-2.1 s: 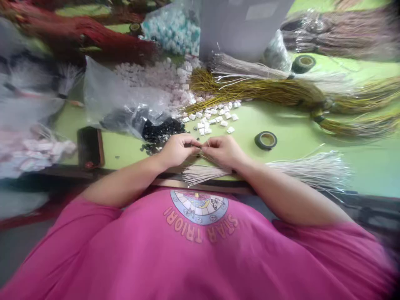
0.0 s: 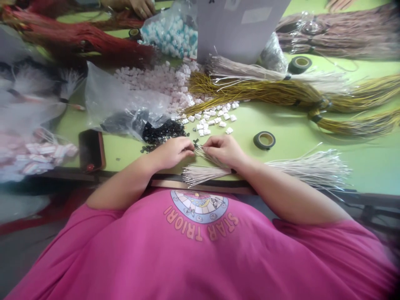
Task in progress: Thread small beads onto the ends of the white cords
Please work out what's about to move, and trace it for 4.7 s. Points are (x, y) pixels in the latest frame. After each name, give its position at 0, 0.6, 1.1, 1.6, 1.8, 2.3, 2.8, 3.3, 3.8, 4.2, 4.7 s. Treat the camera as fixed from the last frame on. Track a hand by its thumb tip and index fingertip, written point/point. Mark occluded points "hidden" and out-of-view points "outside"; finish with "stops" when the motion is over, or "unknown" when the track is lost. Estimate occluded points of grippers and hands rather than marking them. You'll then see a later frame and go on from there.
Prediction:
bundle of white cords: (278, 168) (279, 168) (279, 168) (279, 169) (279, 169) (278, 170) (279, 171) (281, 175) (283, 171) stops
left hand: (194, 155)/(193, 154) (197, 150)/(195, 145) (200, 150)/(195, 146) (202, 153)/(198, 152) (200, 150)/(197, 149) (196, 142)/(195, 140) (181, 151)/(181, 150) (196, 167)/(196, 169) (203, 173)/(202, 173) (205, 166)/(204, 167) (212, 159)/(209, 164)
right hand: (205, 150)/(203, 151) (206, 150)/(204, 154) (207, 149)/(205, 155) (205, 152)/(203, 157) (206, 149)/(204, 155) (200, 174)/(200, 169) (198, 165)/(200, 163) (198, 156)/(199, 159) (218, 132)/(222, 134) (209, 138)/(212, 139) (219, 140)/(220, 138)

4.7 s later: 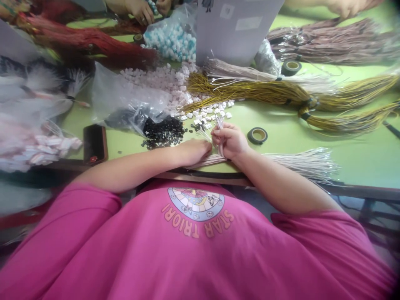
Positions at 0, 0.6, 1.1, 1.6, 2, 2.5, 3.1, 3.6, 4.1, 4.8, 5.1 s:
left hand: (209, 153)/(206, 158) (195, 152)/(192, 157) (190, 136)/(198, 132) (197, 131)/(196, 131) (197, 137)/(195, 132) (199, 137)/(196, 131) (199, 137)/(197, 132) (199, 139)/(197, 134) (202, 141)/(201, 137) (189, 135)/(191, 130) (195, 135)/(197, 134)
right hand: (215, 134)/(216, 131) (214, 133)/(214, 132) (203, 135)/(206, 137) (203, 137)/(205, 137) (203, 137)/(205, 138) (203, 137)/(205, 138) (202, 137)/(204, 139) (202, 137)/(203, 139) (201, 139)/(203, 141) (205, 136)/(207, 135) (205, 137)/(207, 138)

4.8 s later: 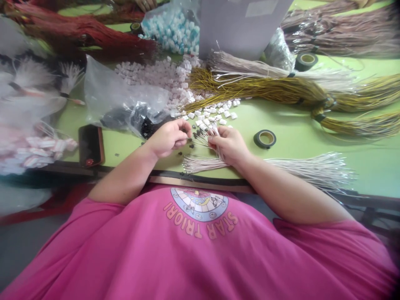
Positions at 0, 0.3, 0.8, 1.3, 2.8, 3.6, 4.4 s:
left hand: (190, 139)/(192, 133) (197, 138)/(198, 137) (200, 140)/(205, 137) (199, 141)/(202, 137) (202, 140)/(201, 137) (194, 131)/(195, 129) (190, 139)/(199, 132)

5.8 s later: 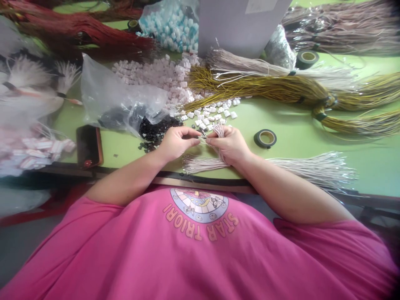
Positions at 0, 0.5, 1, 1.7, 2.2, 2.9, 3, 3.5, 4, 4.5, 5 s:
left hand: (201, 142)/(200, 135) (201, 141)/(201, 135) (203, 144)/(203, 140) (193, 138)/(196, 132) (201, 137)/(203, 136) (202, 138)/(202, 137) (203, 140)/(203, 136) (204, 141)/(202, 136) (203, 143)/(203, 137) (206, 145)/(206, 141) (191, 140)/(193, 135)
right hand: (207, 140)/(210, 138) (205, 139)/(208, 139) (204, 142)/(205, 141) (208, 143)/(206, 137) (204, 143)/(205, 145) (205, 144)/(207, 147) (205, 144)/(208, 147) (204, 143)/(210, 148) (203, 144)/(205, 147) (202, 145)/(202, 148) (206, 143)/(206, 141)

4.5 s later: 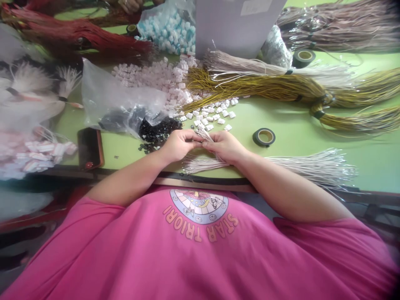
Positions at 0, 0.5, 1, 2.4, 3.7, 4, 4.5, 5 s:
left hand: (205, 145)/(205, 141) (190, 140)/(192, 135) (199, 135)/(199, 138) (201, 145)/(203, 142) (199, 135)/(195, 143) (196, 141)/(200, 135) stops

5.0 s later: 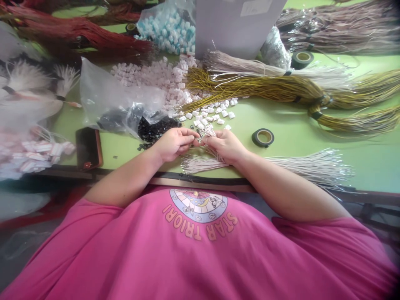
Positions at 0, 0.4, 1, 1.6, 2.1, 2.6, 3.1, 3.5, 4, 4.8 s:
left hand: (197, 139)/(199, 138) (198, 138)/(199, 136) (201, 143)/(203, 140) (187, 138)/(187, 130) (196, 141)/(197, 137) (199, 142)/(198, 140) (198, 134)/(197, 136) (198, 139)/(197, 134) (199, 139)/(198, 134) (197, 140)/(198, 139)

